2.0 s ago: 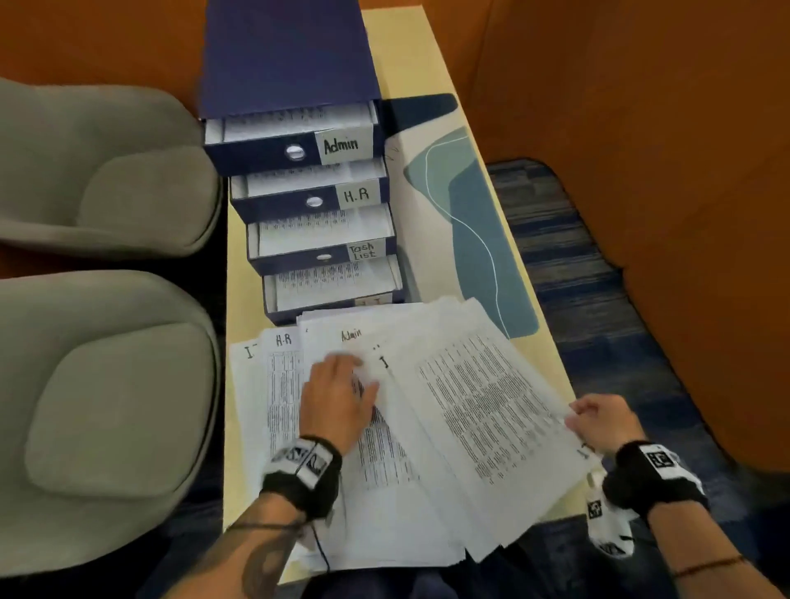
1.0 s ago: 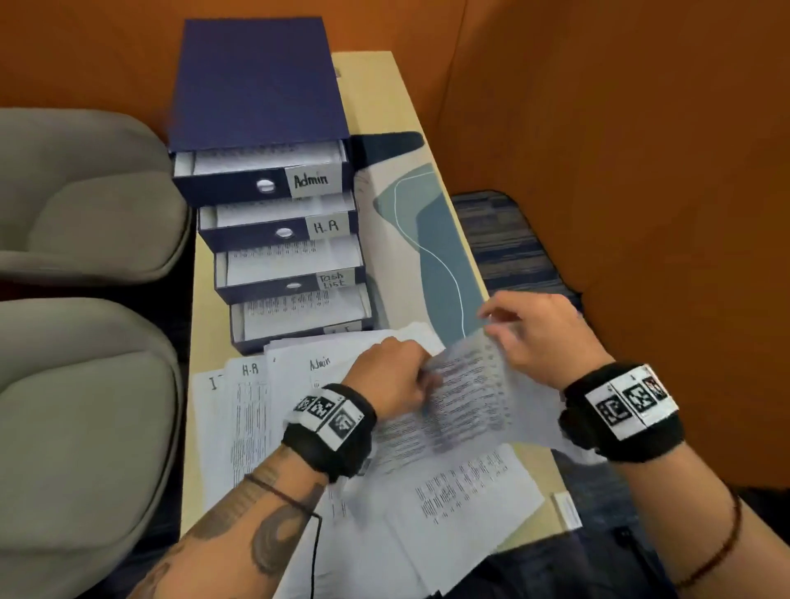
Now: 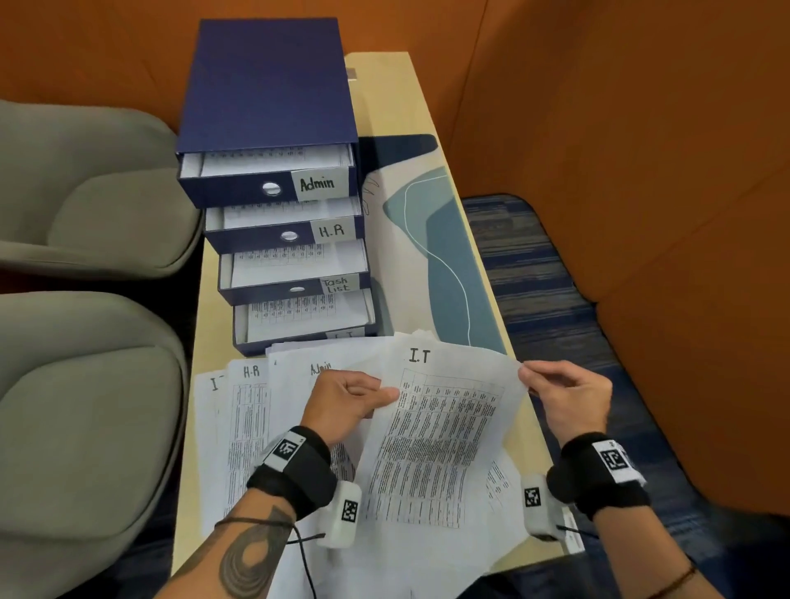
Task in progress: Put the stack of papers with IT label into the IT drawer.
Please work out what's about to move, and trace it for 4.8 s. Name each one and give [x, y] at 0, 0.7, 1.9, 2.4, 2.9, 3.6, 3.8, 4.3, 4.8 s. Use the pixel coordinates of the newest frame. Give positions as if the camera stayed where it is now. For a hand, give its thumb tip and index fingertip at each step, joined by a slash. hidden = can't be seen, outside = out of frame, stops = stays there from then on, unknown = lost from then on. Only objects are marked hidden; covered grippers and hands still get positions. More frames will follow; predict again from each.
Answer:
stack of papers labeled IT: [434, 445] [459, 437] [415, 426] [385, 462] [406, 381] [409, 431] [420, 421] [424, 426] [428, 433]
left hand: [400, 395]/[386, 392] [351, 379]/[347, 371] [298, 522]/[293, 521] [320, 461]/[319, 454] [373, 476]/[350, 436] [358, 401]/[330, 431] [368, 397]/[339, 415] [364, 383]/[333, 414] [363, 397]/[355, 395]
right hand: [521, 373]/[527, 363] [609, 402]/[613, 391] [510, 510]/[501, 492] [501, 503]/[499, 491] [466, 389]/[470, 371] [449, 382]/[458, 362] [461, 376]/[461, 361] [467, 371]/[470, 359] [484, 362]/[483, 351]

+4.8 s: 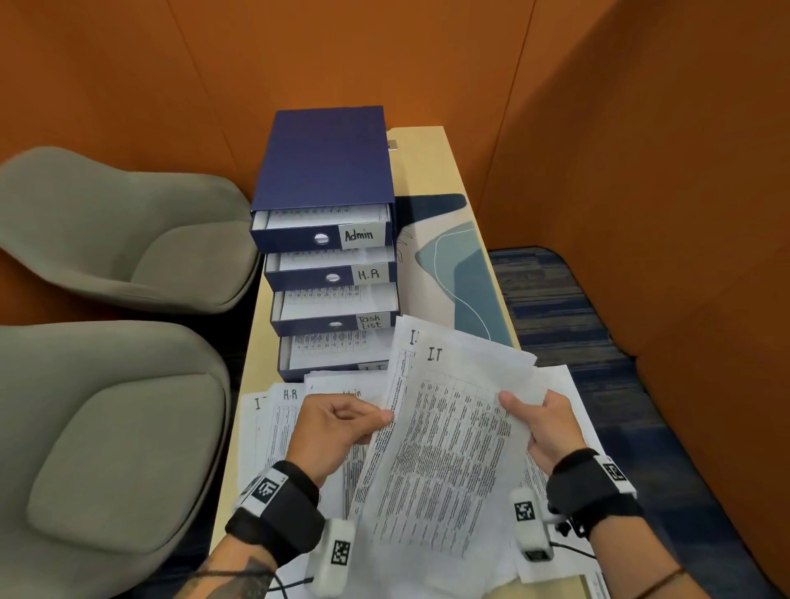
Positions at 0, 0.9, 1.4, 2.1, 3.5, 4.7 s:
stack of papers labeled IT: [447, 459] [445, 489] [434, 490] [419, 503] [423, 500] [372, 501]
left hand: [388, 417]/[381, 416] [384, 423]/[379, 421] [381, 391]/[365, 426] [411, 420]/[402, 417] [393, 460]/[378, 444] [345, 502]/[322, 500]
right hand: [502, 397]/[502, 387] [516, 394]/[523, 384] [505, 399]/[507, 390] [420, 416]/[419, 392] [415, 374]/[416, 367] [563, 454]/[582, 439]

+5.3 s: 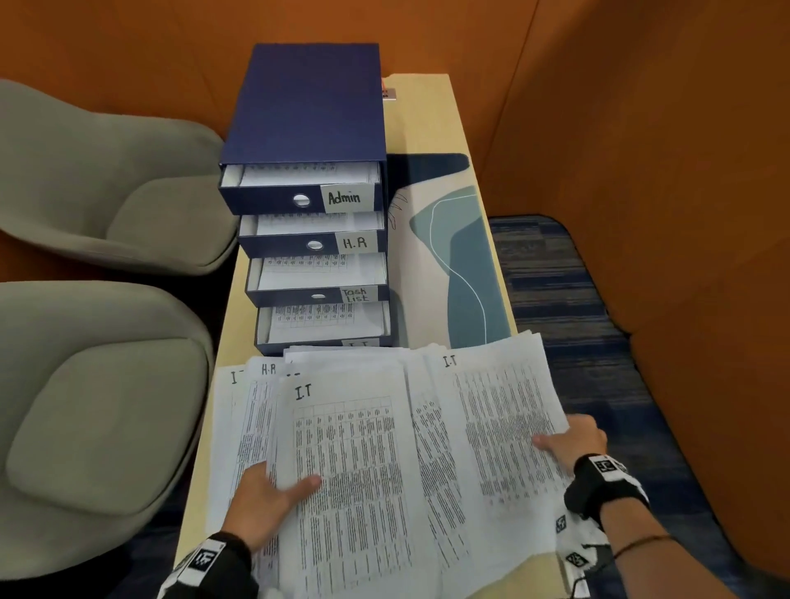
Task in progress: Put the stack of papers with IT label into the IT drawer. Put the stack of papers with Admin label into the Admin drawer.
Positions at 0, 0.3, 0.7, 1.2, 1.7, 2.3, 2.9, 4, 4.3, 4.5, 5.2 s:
stack of papers labeled IT: [358, 482] [426, 463] [418, 446] [300, 470] [233, 474] [388, 433] [443, 409] [332, 342] [316, 323] [309, 323] [327, 322]
stack of papers labeled Admin: [430, 457] [430, 457] [430, 457] [430, 457] [438, 467] [356, 471] [356, 471] [356, 471] [356, 471] [356, 471] [413, 469]
left hand: [328, 483]/[304, 474] [316, 462]/[279, 401] [341, 423]/[350, 432] [258, 470]/[254, 465] [186, 481]/[104, 440] [331, 441]/[344, 435] [381, 421]/[376, 401] [274, 359]/[276, 374] [266, 395]/[270, 402] [279, 439]/[280, 442] [380, 465]/[381, 468]
right hand: [533, 440]/[544, 432] [556, 455]/[560, 442] [465, 446]/[459, 423] [432, 434]/[460, 423] [490, 435]/[496, 431] [414, 400]/[430, 299] [433, 425]/[454, 402] [375, 371]/[376, 368] [366, 329]/[361, 325] [355, 321]/[348, 321] [458, 460]/[490, 441]

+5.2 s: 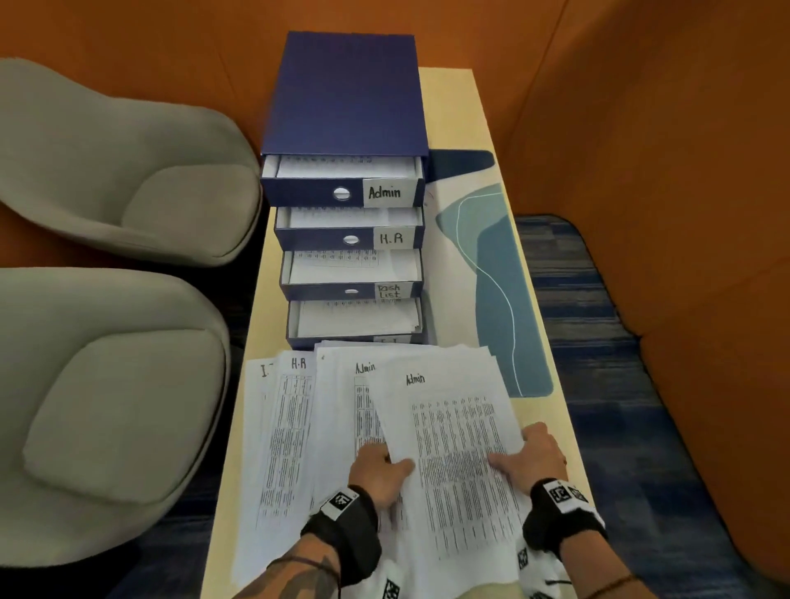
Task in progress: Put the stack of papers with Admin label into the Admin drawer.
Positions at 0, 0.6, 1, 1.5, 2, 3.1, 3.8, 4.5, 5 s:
stack of papers labeled Admin: [451, 467] [504, 483] [516, 487] [514, 481] [513, 488] [516, 484] [508, 490] [498, 482] [480, 498]
left hand: [415, 462]/[415, 465] [392, 463]/[382, 453] [444, 442]/[407, 416] [428, 433]/[414, 458] [440, 432]/[435, 459] [348, 443]/[342, 446] [416, 410]/[410, 420] [333, 391]/[333, 398] [404, 424]/[401, 439]
right hand: [489, 459]/[522, 441] [548, 461]/[542, 451] [549, 458]/[542, 443] [551, 436]/[548, 427] [543, 446]/[545, 421] [554, 448]/[544, 425] [539, 433]/[526, 412] [542, 438]/[534, 417] [516, 438]/[514, 434]

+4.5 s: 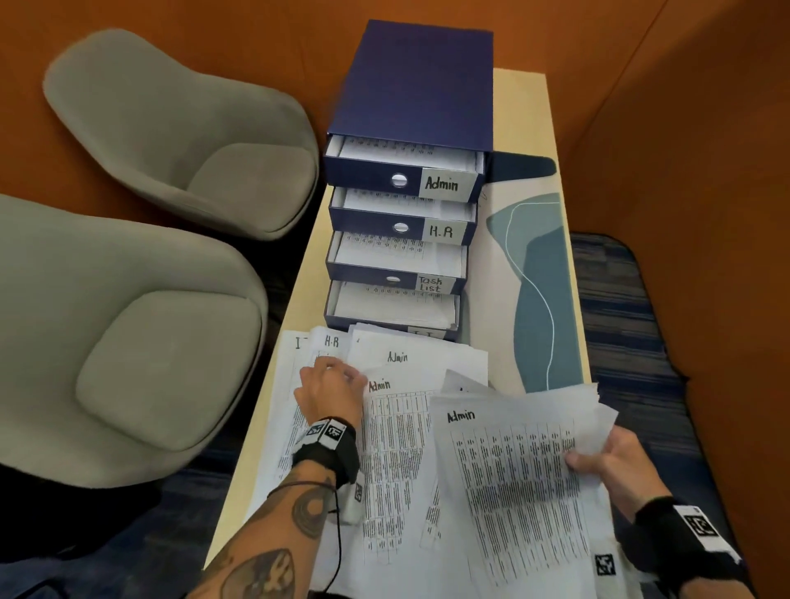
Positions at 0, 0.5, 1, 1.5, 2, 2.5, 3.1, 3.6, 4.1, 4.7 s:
stack of papers labeled Admin: [516, 494] [500, 503] [503, 493] [491, 494] [499, 504] [497, 496] [502, 505] [490, 498] [489, 486] [491, 483]
left hand: [360, 374]/[359, 381] [429, 415]/[423, 430] [380, 392]/[366, 366] [421, 425]/[432, 401] [387, 397]/[372, 363] [443, 414]/[449, 397] [391, 395]/[363, 378] [391, 402]/[379, 403] [402, 402]/[361, 348] [431, 405]/[430, 399]
right hand: [569, 459]/[563, 436] [541, 453]/[539, 448] [549, 443]/[550, 419] [533, 444]/[523, 404] [550, 459]/[549, 417] [541, 454]/[548, 447] [556, 457]/[552, 431] [547, 457]/[551, 425] [538, 428]/[536, 414] [542, 421]/[541, 413]

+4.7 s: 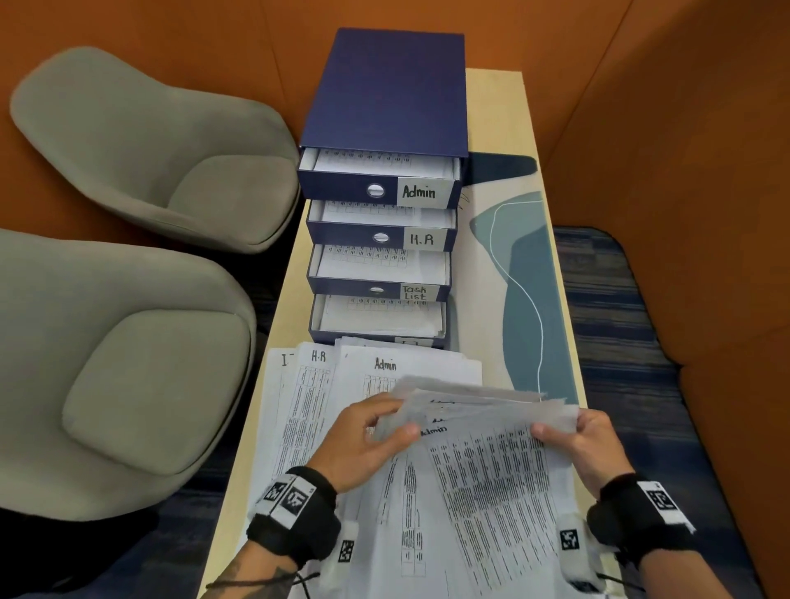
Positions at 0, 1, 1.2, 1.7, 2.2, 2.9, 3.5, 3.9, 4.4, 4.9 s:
stack of papers labeled Admin: [484, 494] [482, 493] [478, 490] [496, 481] [494, 488] [464, 474] [461, 463] [457, 451] [467, 461] [476, 439]
left hand: [418, 419]/[418, 412] [400, 415]/[408, 397] [418, 418]/[412, 406] [362, 385]/[346, 385] [397, 386]/[355, 359] [396, 415]/[371, 421] [378, 369]/[370, 353] [359, 339]/[361, 337] [394, 360]/[408, 368] [422, 467]/[423, 399]
right hand: [533, 427]/[531, 418] [536, 443]/[546, 441] [521, 434]/[547, 430] [580, 463]/[575, 450] [558, 464]/[566, 460] [517, 431]/[513, 412] [515, 418]/[514, 386] [514, 396]/[518, 385] [517, 413]/[522, 338] [563, 381]/[544, 351]

